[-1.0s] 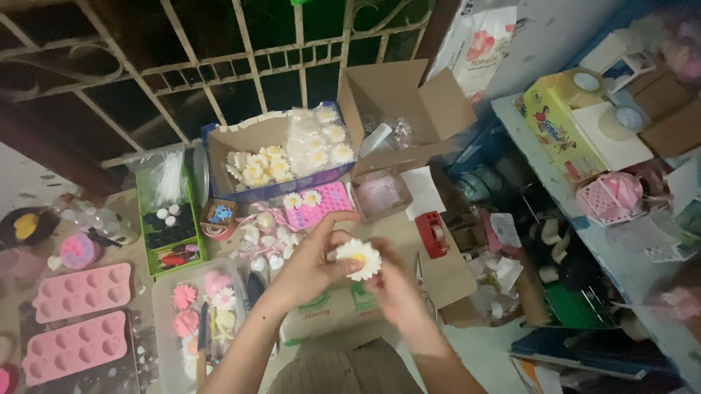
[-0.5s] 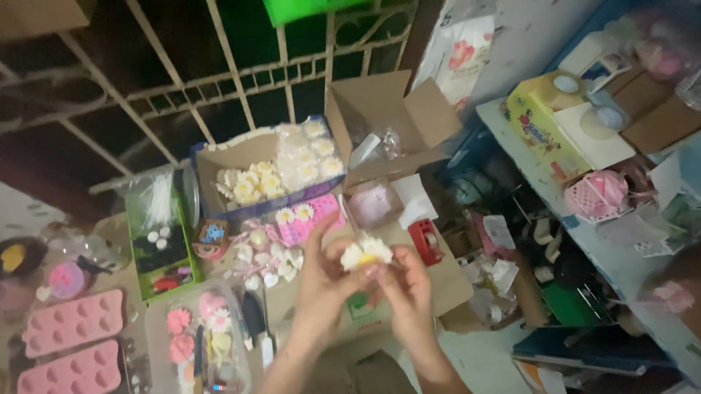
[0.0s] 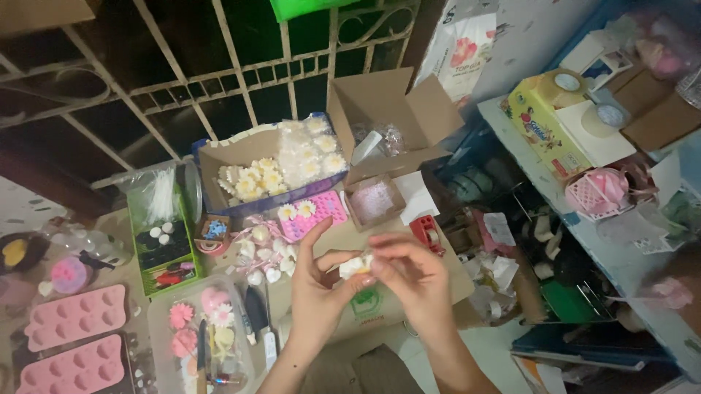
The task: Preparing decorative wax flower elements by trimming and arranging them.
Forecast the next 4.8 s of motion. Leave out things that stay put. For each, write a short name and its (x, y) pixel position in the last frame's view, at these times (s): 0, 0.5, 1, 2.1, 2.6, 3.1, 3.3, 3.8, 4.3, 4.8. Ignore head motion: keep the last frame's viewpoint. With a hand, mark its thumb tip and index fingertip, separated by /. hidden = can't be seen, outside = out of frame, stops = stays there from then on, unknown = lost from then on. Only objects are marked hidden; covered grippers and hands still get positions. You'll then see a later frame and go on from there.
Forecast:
white wax daisy with yellow center: (357, 267) (361, 274) (358, 276) (251, 160) (267, 169) hidden hidden hidden hidden hidden
plastic wrap roll with green print: (361, 308) (361, 308) (361, 308) (361, 308) (361, 308) (361, 308) (361, 308) (348, 316) (346, 309) (342, 304)
left hand: (368, 278)/(328, 223) (363, 290)/(336, 228) (360, 292)/(334, 230) (248, 158)/(247, 161) (272, 175)/(262, 168) (236, 176)/(232, 177) (243, 271)/(237, 266) (344, 335)/(335, 307) (334, 309)/(328, 300) (320, 284)/(320, 282)
right hand: (376, 265)/(378, 256) (373, 237)/(369, 243) (362, 265)/(353, 263) unknown

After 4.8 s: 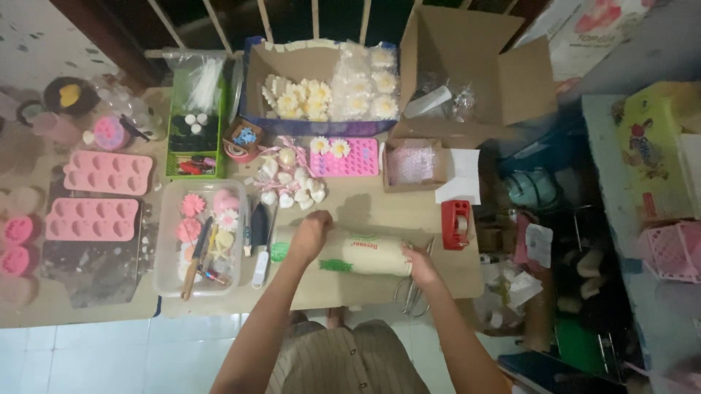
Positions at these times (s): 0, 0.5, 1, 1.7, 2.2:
white wax daisy with yellow center: (340, 148) (340, 148) (340, 148) (346, 135) (408, 258)
left hand: (328, 225)/(328, 223) (326, 235)/(332, 229) (329, 254)/(332, 247) (332, 256)/(333, 250) (336, 243)/(335, 237)
right hand: (403, 244)/(396, 244) (399, 251)/(390, 256) (342, 162)/(359, 148) (336, 150)/(353, 127) (442, 238)/(420, 238)

